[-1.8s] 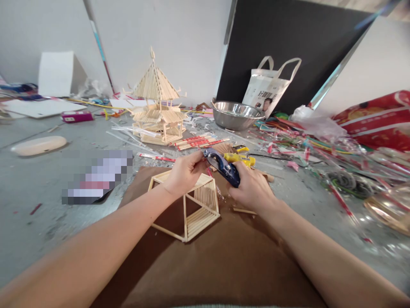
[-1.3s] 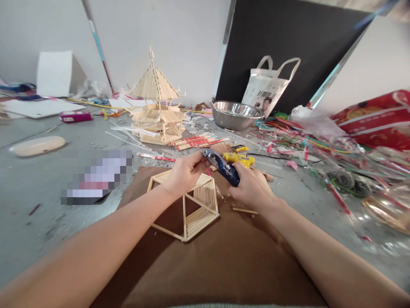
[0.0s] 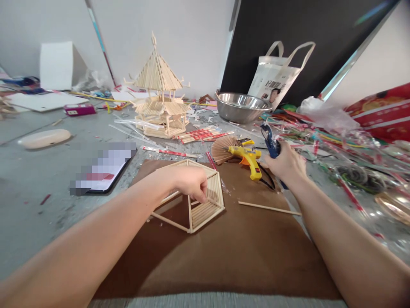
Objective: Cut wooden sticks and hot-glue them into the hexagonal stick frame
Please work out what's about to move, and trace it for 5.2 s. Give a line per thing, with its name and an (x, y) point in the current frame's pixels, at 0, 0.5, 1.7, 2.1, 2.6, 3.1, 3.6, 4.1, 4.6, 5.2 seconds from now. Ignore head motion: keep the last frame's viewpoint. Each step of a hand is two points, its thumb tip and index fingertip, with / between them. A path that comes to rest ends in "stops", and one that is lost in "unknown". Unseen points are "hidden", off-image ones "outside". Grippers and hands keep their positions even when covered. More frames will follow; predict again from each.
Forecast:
blue-handled cutters: (272, 145) (269, 147) (266, 148) (269, 147) (268, 150) (268, 150) (268, 150) (262, 149) (260, 150) (241, 160)
short wooden stick piece: (199, 203) (198, 202) hidden hidden hidden hidden hidden hidden hidden (219, 157)
left hand: (206, 201)/(199, 203) (203, 202)/(195, 204) (201, 205)/(193, 205) (197, 204)/(191, 206) (196, 202)/(193, 205) (198, 203)/(194, 204) (197, 203)/(194, 205) (201, 202)/(194, 204) (213, 181)/(210, 184) (222, 161)/(219, 160)
right hand: (266, 153)/(275, 143) (262, 156)/(272, 144) (259, 156)/(268, 149) (263, 155)/(272, 147) (264, 158)/(270, 152) (262, 158)/(271, 151) (262, 158)/(271, 148) (256, 156)/(263, 142) (253, 157)/(259, 140) (242, 171)/(239, 150)

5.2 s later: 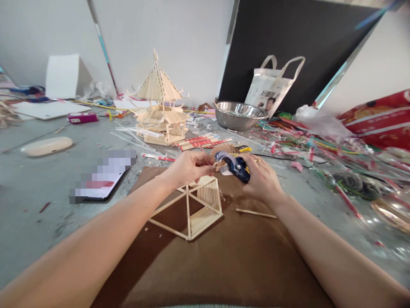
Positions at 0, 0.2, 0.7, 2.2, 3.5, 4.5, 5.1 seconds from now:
right hand: (239, 178)/(236, 157) (238, 178)/(236, 158) (242, 177)/(237, 159) (238, 183)/(234, 167) (237, 183)/(234, 173) stops

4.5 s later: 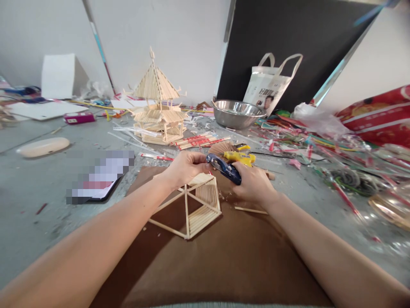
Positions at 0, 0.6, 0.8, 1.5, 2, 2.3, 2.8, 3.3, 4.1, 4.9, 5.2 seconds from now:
blue-handled cutters: (229, 170) (230, 171) (230, 171) (232, 171) (276, 153) (274, 162) (281, 171) stops
yellow hot glue gun: (241, 158) (241, 158) (241, 158) (241, 158) (241, 158) (241, 158) (241, 158) (239, 160) (239, 161) (240, 156) (243, 147)
left hand: (215, 168)/(214, 169) (214, 167)/(216, 168) (214, 166)/(213, 171) (217, 167)/(214, 171) (208, 185)/(204, 186) (201, 194)/(199, 194) (198, 203)/(192, 206) (196, 205)/(190, 211) (198, 207)/(190, 210) (194, 206)/(190, 211) (194, 207)/(190, 210)
right hand: (233, 181)/(231, 171) (232, 182)/(231, 169) (233, 183)/(231, 170) (235, 182)/(234, 172) (265, 157)/(285, 155) (265, 164)/(285, 163) (244, 162)/(251, 168) (241, 169)/(248, 171) (241, 169)/(248, 169) (244, 166)/(246, 164) (249, 156)/(249, 158)

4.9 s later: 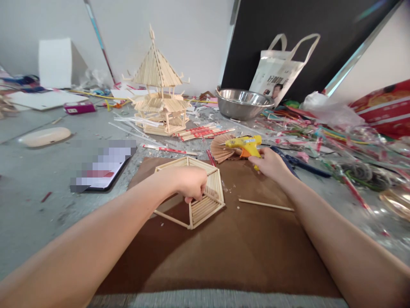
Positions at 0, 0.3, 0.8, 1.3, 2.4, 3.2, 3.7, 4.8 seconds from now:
yellow hot glue gun: (247, 146) (254, 135) (264, 137) (241, 164) hidden (249, 153) stops
short wooden stick piece: hidden hidden (196, 192) (199, 147) (203, 149) (206, 151) (207, 152) (199, 198)
left hand: (198, 197)/(193, 203) (198, 198)/(194, 201) (201, 189)/(197, 190) (200, 146)/(196, 150) (206, 149)/(196, 153) (211, 153)/(204, 156) (211, 153)/(204, 156) (204, 197)/(199, 198)
right hand: (249, 158)/(252, 156) (257, 147)/(256, 150) (259, 150)/(251, 149) (229, 175)/(234, 175) unknown

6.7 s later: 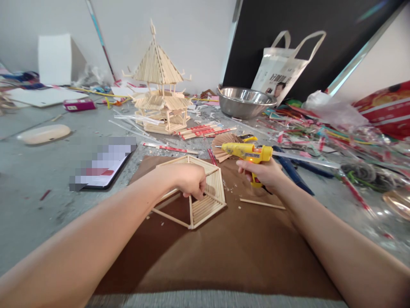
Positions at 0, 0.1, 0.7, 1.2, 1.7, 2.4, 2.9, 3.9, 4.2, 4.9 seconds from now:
left hand: (201, 198)/(195, 199) (201, 198)/(195, 199) (198, 200)/(194, 202) (198, 200)/(195, 202) (199, 201)/(197, 203) (201, 201)/(197, 202) (201, 202)/(196, 203) (205, 201)/(189, 186) stops

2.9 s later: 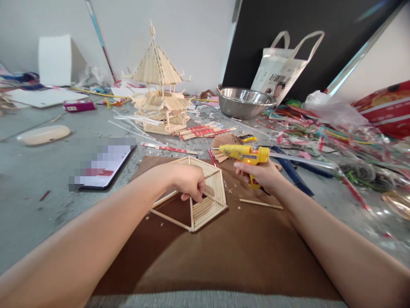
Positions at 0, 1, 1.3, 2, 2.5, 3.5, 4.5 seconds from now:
yellow hot glue gun: (246, 154) (246, 154) (246, 154) (247, 154) (246, 154) (246, 155) (254, 148)
left hand: (200, 202)/(195, 203) (204, 201)/(188, 187) (207, 203)/(190, 186) (204, 201)/(189, 185) (198, 199)/(190, 199) (196, 199)/(194, 204) (187, 191)/(192, 188)
right hand: (234, 164)/(238, 167) (234, 164)/(239, 166) (234, 164)/(239, 166) (234, 164)/(238, 165) (235, 164)/(239, 166) (234, 164)/(238, 166) (244, 151)/(244, 152)

